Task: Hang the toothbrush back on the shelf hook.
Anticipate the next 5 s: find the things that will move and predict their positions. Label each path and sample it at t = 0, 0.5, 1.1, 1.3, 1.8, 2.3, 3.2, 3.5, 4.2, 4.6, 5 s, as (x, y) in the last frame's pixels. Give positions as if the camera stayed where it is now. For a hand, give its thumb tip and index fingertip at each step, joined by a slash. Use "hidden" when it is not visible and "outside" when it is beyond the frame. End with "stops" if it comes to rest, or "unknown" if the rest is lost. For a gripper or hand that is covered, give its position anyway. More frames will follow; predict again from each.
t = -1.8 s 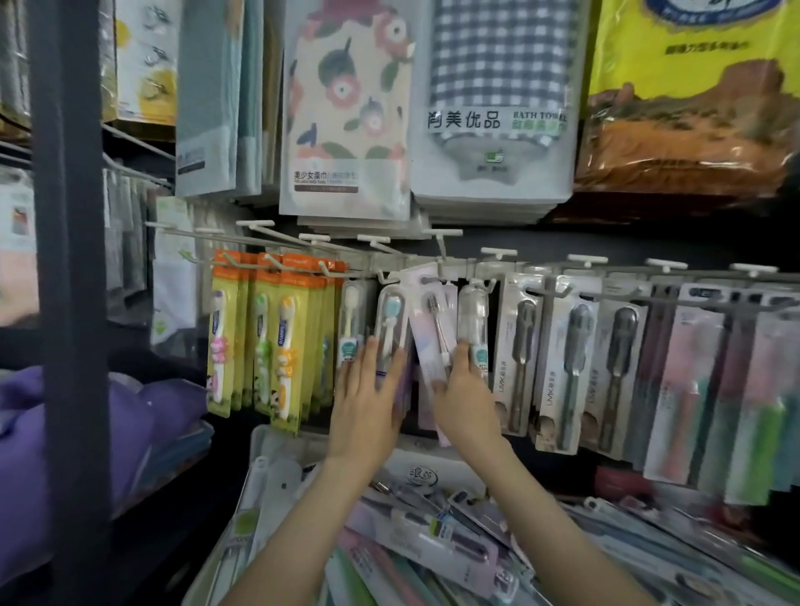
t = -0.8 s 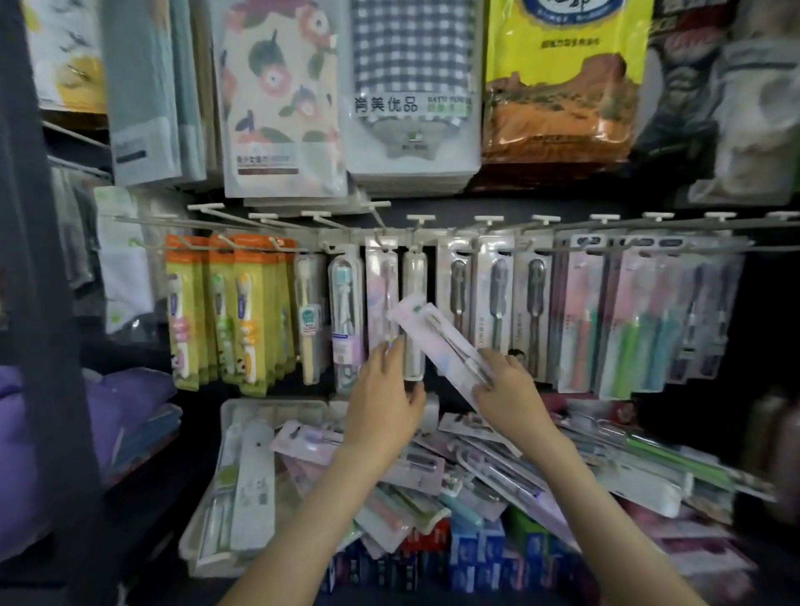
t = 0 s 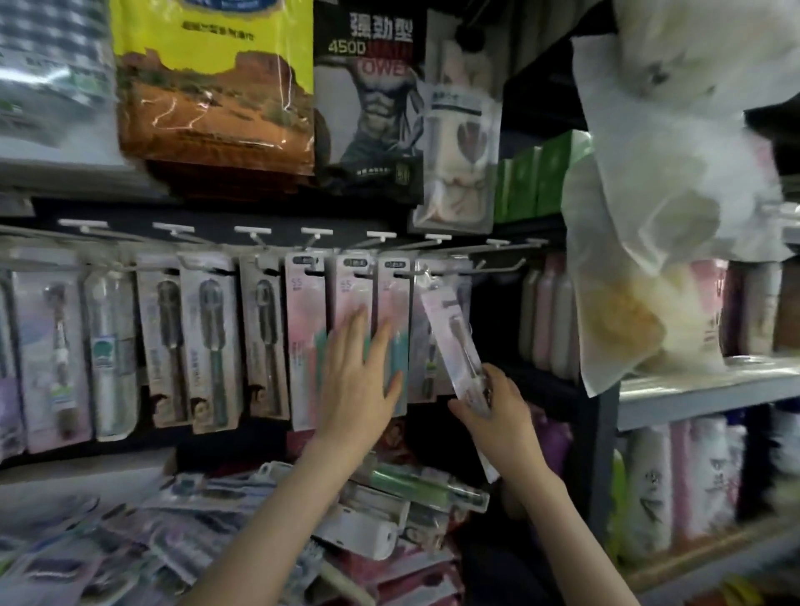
toothbrush in pastel pink card pack: (464, 369) (448, 334) (434, 335) stops
toothbrush in pastel pink card pack: (56, 356) (56, 356) (56, 356) (56, 356) (56, 356) (49, 361) (239, 436) (357, 427) (451, 358) (470, 367) (487, 370)
left hand: (399, 370)/(381, 317) (382, 361)/(373, 300) (115, 414)/(84, 350) outside outside outside (221, 487)/(233, 463) (351, 456)/(353, 425) (432, 378)/(445, 352) (445, 381)/(466, 354) (465, 384)/(481, 367)
right hand: (452, 399)/(479, 359) (421, 347)/(452, 329) (134, 387)/(145, 336) (31, 381)/(70, 325) (49, 363)/(96, 307) (62, 371)/(88, 304) (214, 460)/(252, 443) (341, 429)/(373, 439) (443, 357)/(457, 324) (464, 357)/(458, 339) (475, 378)/(479, 342)

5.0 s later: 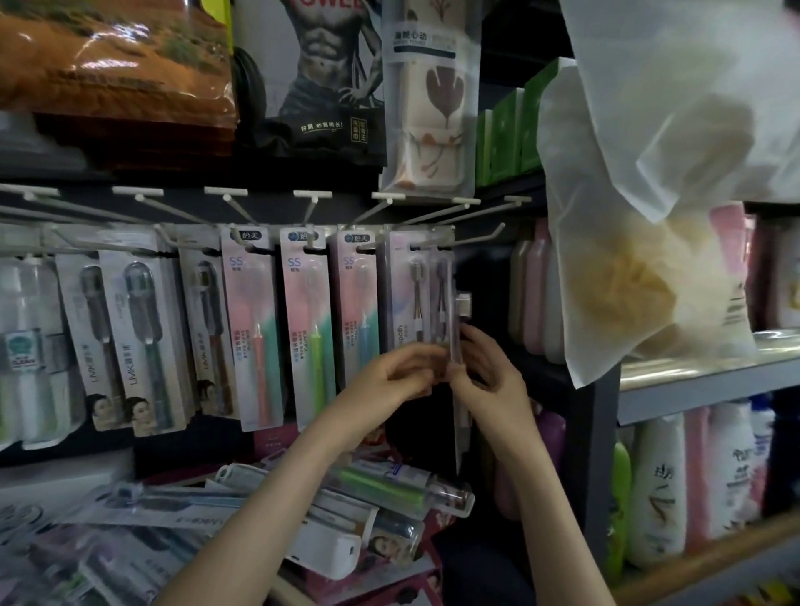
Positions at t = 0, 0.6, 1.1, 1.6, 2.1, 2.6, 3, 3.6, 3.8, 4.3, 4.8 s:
toothbrush in pastel pink card pack: (459, 356) (453, 290) (455, 299) (444, 304) (438, 323) stops
left hand: (435, 372)/(455, 353) (410, 341)/(405, 261) (419, 331)/(408, 261) (399, 372)/(403, 305) (175, 527)/(170, 454) outside outside outside outside outside outside
right hand: (449, 365)/(455, 323) (444, 305)/(473, 258) (442, 316)/(474, 272) (426, 325)/(456, 285) (202, 493)/(213, 447) outside outside outside outside outside outside

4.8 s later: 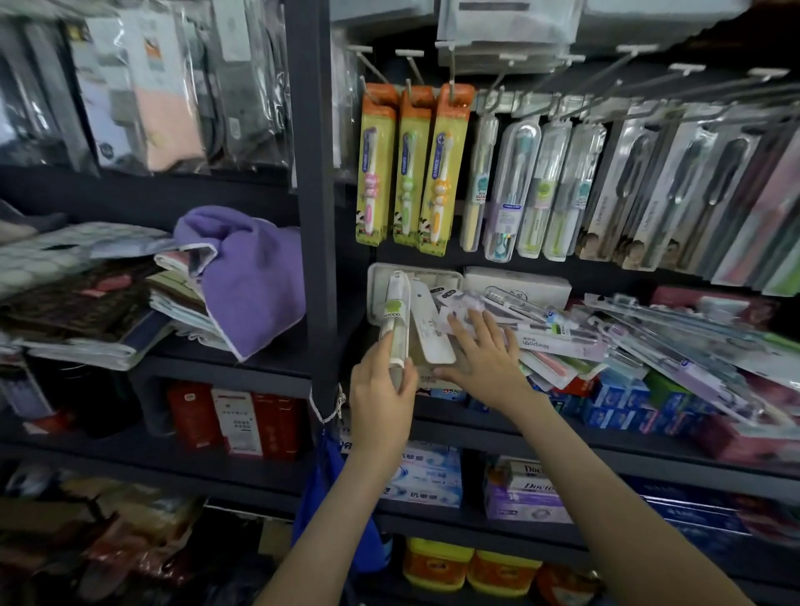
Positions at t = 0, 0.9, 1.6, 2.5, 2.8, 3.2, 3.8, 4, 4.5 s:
toothbrush in clear case with green label: (395, 320) (516, 294) (618, 205) (617, 184) (626, 183) (635, 180) (621, 201) (639, 184) (632, 178)
left hand: (409, 363)/(393, 331) (508, 355)/(501, 313) (550, 213)/(546, 155) (538, 220)/(537, 172) (547, 207)/(549, 163) (580, 187)/(598, 109) (581, 184)/(603, 128) (576, 194)/(605, 128) (568, 195)/(593, 132)
right hand: (431, 366)/(451, 313) (516, 282)/(535, 266) (600, 224)/(641, 143) (596, 193)/(640, 110) (606, 183)/(639, 99) (611, 182)/(646, 99) (599, 206)/(628, 138) (613, 200)/(652, 118) (607, 178)/(638, 105)

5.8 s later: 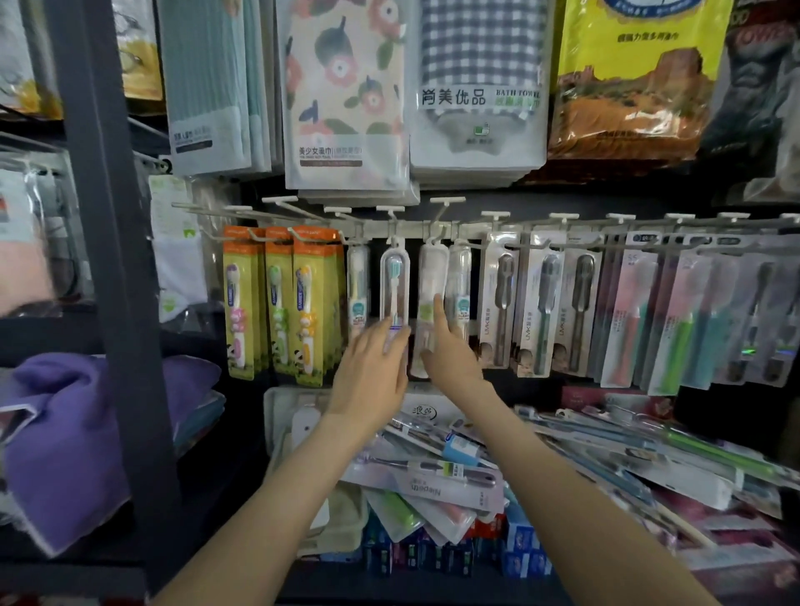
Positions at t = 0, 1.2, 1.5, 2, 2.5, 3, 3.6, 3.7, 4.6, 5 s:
toothbrush in clear case with teal label: (460, 304) (460, 304) (460, 304) (478, 304) (481, 332) (469, 341) (374, 323) (373, 321) (355, 312) (355, 312)
toothbrush in white-backed blister with blue label: (309, 462) (309, 462) (309, 462) (309, 462) (309, 462) (309, 462) (309, 462) (309, 462) (288, 466) (263, 492)
left hand: (399, 368)/(405, 330) (386, 390)/(394, 350) (413, 350)/(430, 309) (447, 345)/(450, 299) (456, 354)/(478, 293) (457, 324)/(452, 309) (353, 303)/(352, 290) (348, 308)/(348, 291) (330, 476)/(313, 469) (314, 488)/(302, 492)
right hand: (433, 349)/(440, 289) (454, 352)/(471, 327) (455, 319)/(468, 314) (460, 330)/(475, 320) (466, 349)/(472, 341) (453, 367)/(453, 331) (345, 332)/(360, 295) (345, 331)/(358, 296) (344, 398)/(356, 350) (359, 494)/(357, 455)

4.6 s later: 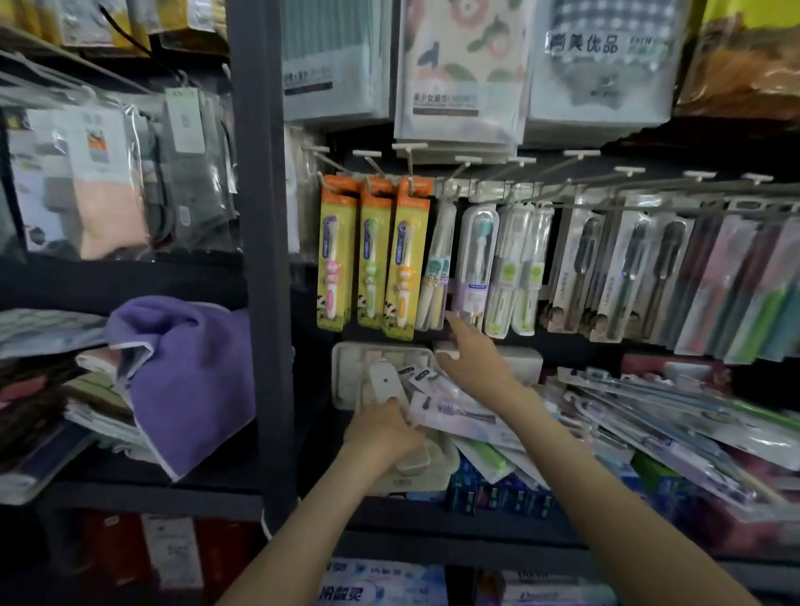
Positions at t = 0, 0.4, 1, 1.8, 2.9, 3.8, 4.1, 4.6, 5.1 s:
toothbrush in white-backed blister with blue label: (396, 410) (386, 426) (375, 453) (340, 467) (532, 305) (476, 274) (484, 276) stops
purple toothbrush in pastel card pack: (475, 422) (499, 430) (477, 456) (432, 445) (470, 469) (470, 469) (458, 460) (446, 478) (559, 487)
left hand: (424, 423)/(401, 416) (421, 430)/(402, 435) (364, 474)/(381, 458) (326, 505)/(340, 473) (477, 305)/(463, 247) (424, 408)/(420, 395) (450, 473)/(424, 462) (438, 500)/(431, 466) (526, 537)/(509, 469)
right hand: (438, 351)/(446, 306) (453, 440)/(445, 405) (465, 449)/(432, 411) (416, 443)/(398, 408) (508, 289)/(558, 214) (475, 318)/(508, 256) (483, 432)/(479, 392) (487, 476)/(477, 440) (513, 475)/(526, 438)

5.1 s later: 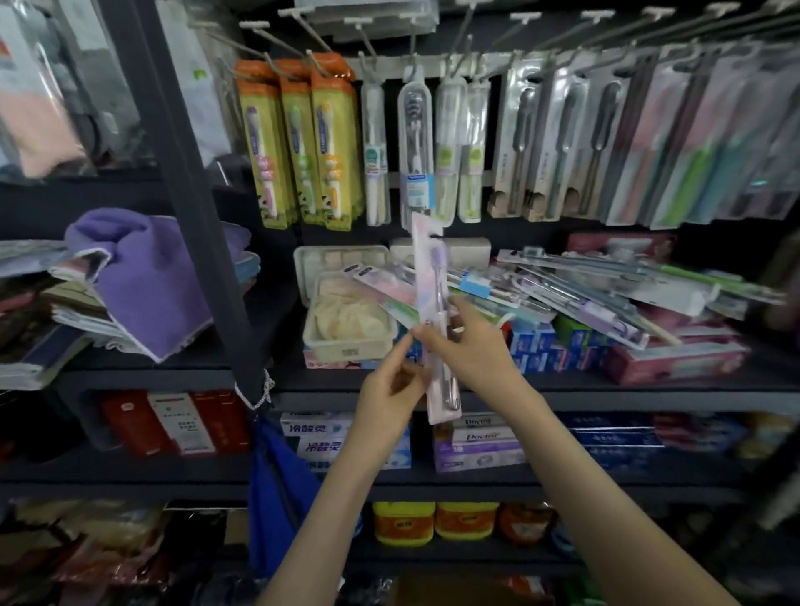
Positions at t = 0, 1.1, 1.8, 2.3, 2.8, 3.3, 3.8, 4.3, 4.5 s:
purple toothbrush in pastel card pack: (435, 319) outside outside outside stops
grey toothbrush in white card pack: hidden hidden hidden (606, 255) (606, 255) (602, 256) (602, 238) (561, 150) (567, 120)
left hand: (427, 368)/(417, 321) (752, 241)/(737, 197) (732, 184)/(745, 122) (700, 207)/(714, 152) (644, 284)/(644, 258) (612, 284)/(610, 261) (586, 237)/(559, 246) (543, 169)/(518, 159) (520, 156)/(482, 131)
right hand: (415, 323)/(437, 298) outside outside (767, 173)/outside (668, 304)/(655, 273) (614, 277)/(599, 243) (629, 270)/(616, 231) (570, 201)/(579, 131) (549, 175)/(578, 107)

